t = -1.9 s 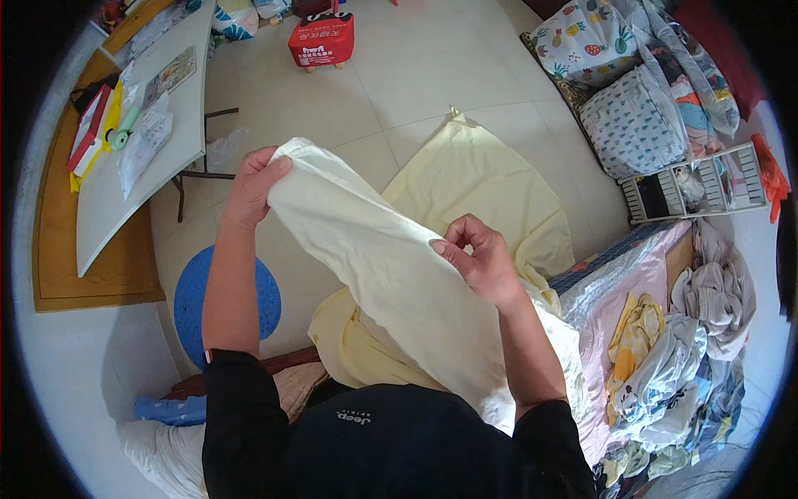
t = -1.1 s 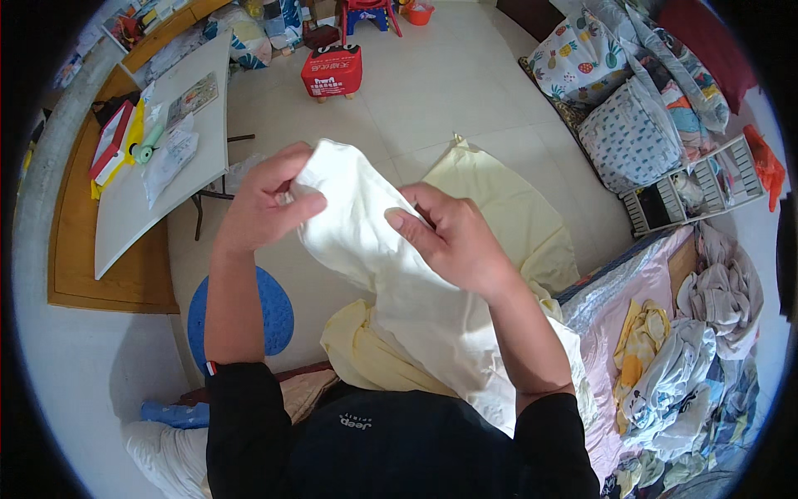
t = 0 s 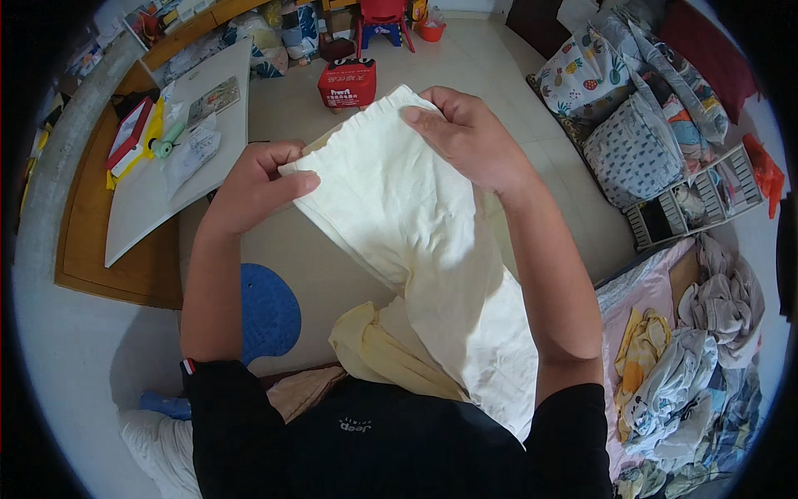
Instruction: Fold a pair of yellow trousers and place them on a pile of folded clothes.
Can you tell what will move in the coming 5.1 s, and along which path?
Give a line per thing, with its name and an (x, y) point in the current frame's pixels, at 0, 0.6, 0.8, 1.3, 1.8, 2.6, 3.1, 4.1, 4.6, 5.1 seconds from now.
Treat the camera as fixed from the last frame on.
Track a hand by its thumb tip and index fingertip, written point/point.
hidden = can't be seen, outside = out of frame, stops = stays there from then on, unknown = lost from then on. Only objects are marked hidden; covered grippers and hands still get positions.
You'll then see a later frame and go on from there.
pale yellow trousers: (446, 274) (449, 271) (453, 275) (471, 318) (447, 271) (468, 345) (466, 336) (469, 342) (466, 337) (463, 327)
left hand: (310, 180)/(300, 185) (343, 205)/(353, 193) (333, 217)/(339, 194) (336, 236)/(326, 186) (279, 167)/(277, 166) (348, 250)/(351, 263) (367, 236)/(369, 237) (392, 320)/(383, 312) (380, 290)/(391, 307) (342, 256)/(345, 255)
right hand: (405, 105)/(406, 123) (402, 114)/(404, 116) (419, 137)/(408, 110) (466, 219)/(445, 199) (404, 91)/(387, 42) (539, 325)/(547, 320) (558, 329)/(567, 329) (481, 350)/(511, 317) (458, 371)/(479, 334) (449, 372)/(464, 339)

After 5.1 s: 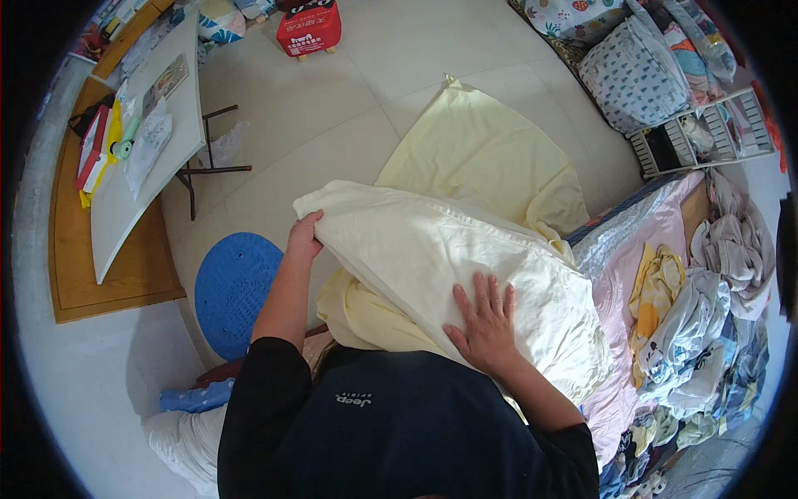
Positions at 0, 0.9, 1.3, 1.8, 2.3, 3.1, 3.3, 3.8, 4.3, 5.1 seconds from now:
pale yellow trousers: (461, 272) (511, 275) (508, 298) (495, 294) (484, 300) (478, 298) stops
left hand: (322, 209)/(326, 207) (396, 150)/(398, 135) (494, 409)/(521, 398) (446, 272)/(455, 249) (441, 323)/(446, 299) (386, 310)/(399, 295) (388, 309)/(402, 299) (385, 315)/(396, 308) (380, 325)/(390, 318) (376, 323)/(383, 318)
right hand: (448, 327)/(461, 288) (483, 304)/(465, 268) (558, 317)/(548, 304) (504, 315)/(502, 286) (541, 285)/(570, 257) (451, 213)/(456, 213) (447, 219)/(452, 215) (454, 210)/(459, 204) (445, 222)/(449, 215) (448, 217)/(431, 212)

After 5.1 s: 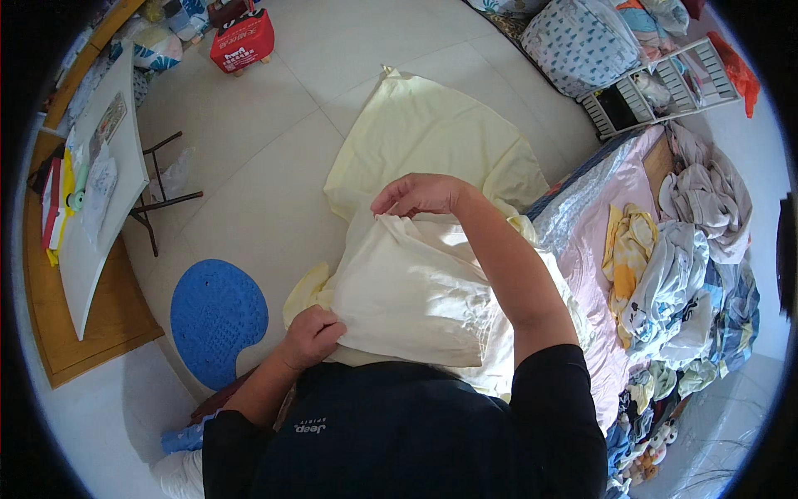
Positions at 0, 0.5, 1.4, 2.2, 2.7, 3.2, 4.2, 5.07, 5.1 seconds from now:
pale yellow trousers: (434, 293) (434, 291) (429, 288) (434, 295) (428, 298) (445, 301) (482, 294) (473, 294) (474, 295)
left hand: (339, 334)/(343, 329) (335, 339)/(341, 332) (332, 326)/(336, 315) (334, 321)/(339, 312) (339, 310)/(326, 301) (329, 309)/(318, 300) (310, 303)/(307, 264) (353, 275)/(353, 229) (366, 281)/(370, 236)
right hand: (392, 214)/(374, 211) (401, 227)/(386, 213) (395, 193)/(400, 186) (367, 248)/(366, 223) (430, 230)/(443, 216) (426, 238)/(438, 232) (440, 256)/(446, 255) (401, 307)/(421, 261) (401, 311)/(419, 265)

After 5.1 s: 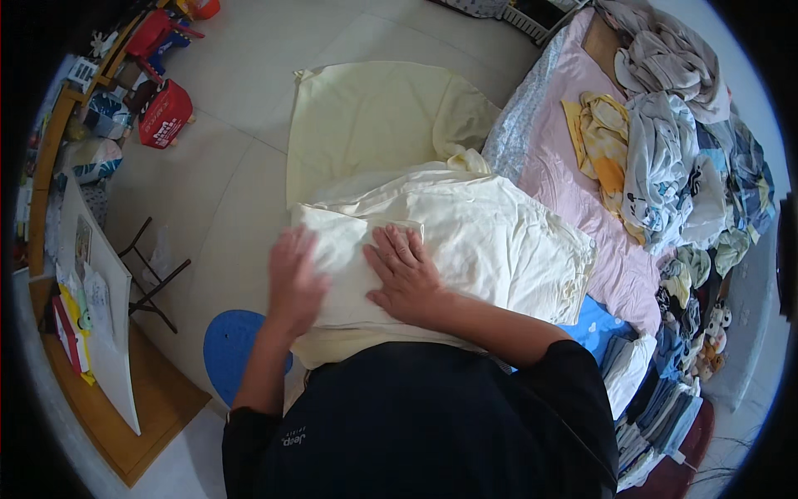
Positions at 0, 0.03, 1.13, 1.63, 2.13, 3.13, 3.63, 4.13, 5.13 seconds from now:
pale yellow trousers: (436, 249) (439, 250) (461, 261) (424, 253) (405, 257) (385, 270) (380, 267) (375, 270) (382, 263)
left hand: (315, 277)/(298, 236) (330, 277)/(314, 235) (443, 312)/(450, 258) (481, 381)/(491, 362) (312, 284)/(318, 270) (305, 322)/(287, 293) (294, 306)/(286, 288) (287, 305)/(278, 289) (283, 319)/(283, 297)
right hand: (368, 289)/(368, 239) (370, 293)/(370, 243) (577, 310)/(573, 306) (477, 330)/(476, 299) (456, 303)/(449, 256) (307, 220)/(323, 216) (304, 224)/(302, 217) (298, 234)/(294, 231) (287, 209)/(295, 205)

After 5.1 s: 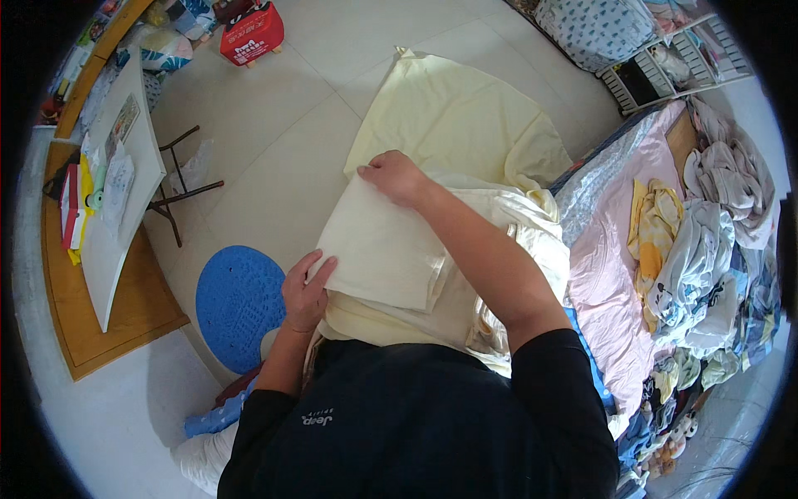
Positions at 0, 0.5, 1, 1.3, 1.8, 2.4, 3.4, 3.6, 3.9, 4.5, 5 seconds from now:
pale yellow trousers: (436, 262) (444, 265) (464, 269) (528, 281) (529, 288) (516, 282) (606, 296) (592, 274) (495, 272) (507, 280) (507, 276)
left hand: (317, 279)/(329, 258) (312, 225)/(324, 215) (336, 232)/(361, 191) (530, 313)/(537, 214) (523, 335)/(549, 307) (509, 347)/(534, 297) (456, 266)/(461, 238) (441, 244)/(455, 239) (417, 245)/(444, 243) (443, 344)/(437, 285) (444, 341)/(453, 340)
right hand: (364, 173)/(370, 173) (419, 248)/(426, 213) (489, 310)/(515, 271) (533, 303)/(528, 268) (560, 308)/(550, 295) (545, 296)/(532, 296) (608, 334)/(615, 302) (574, 344)/(588, 312) (508, 348)/(534, 309) (562, 320)/(547, 320) (570, 310)/(561, 321)

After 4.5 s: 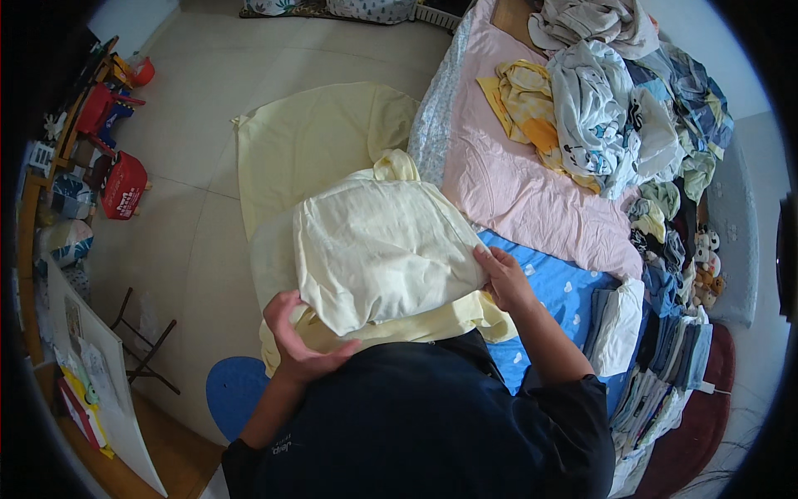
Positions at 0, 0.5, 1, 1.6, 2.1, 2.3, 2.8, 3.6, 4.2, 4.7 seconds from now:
pale yellow trousers: (384, 252) (392, 248) (386, 239) (392, 251) (395, 245) (398, 238) (469, 193) (620, 327) stops
left hand: (358, 342)/(309, 299) (367, 338)/(370, 333) (411, 313)/(414, 284) (341, 239)/(311, 200) (341, 252)/(359, 250) (351, 254)/(380, 250) (327, 202)/(358, 213) (307, 229)/(309, 235) (307, 230)/(308, 239) (308, 233)/(308, 242)
right hand: (477, 248)/(468, 257) (485, 233)/(486, 247) (446, 225)/(457, 188) (385, 224)/(406, 189) (414, 316)/(408, 253) (409, 307)/(412, 246) (497, 234)/(499, 205) (599, 336)/(614, 330) (614, 321)/(632, 310) (607, 323)/(624, 309)

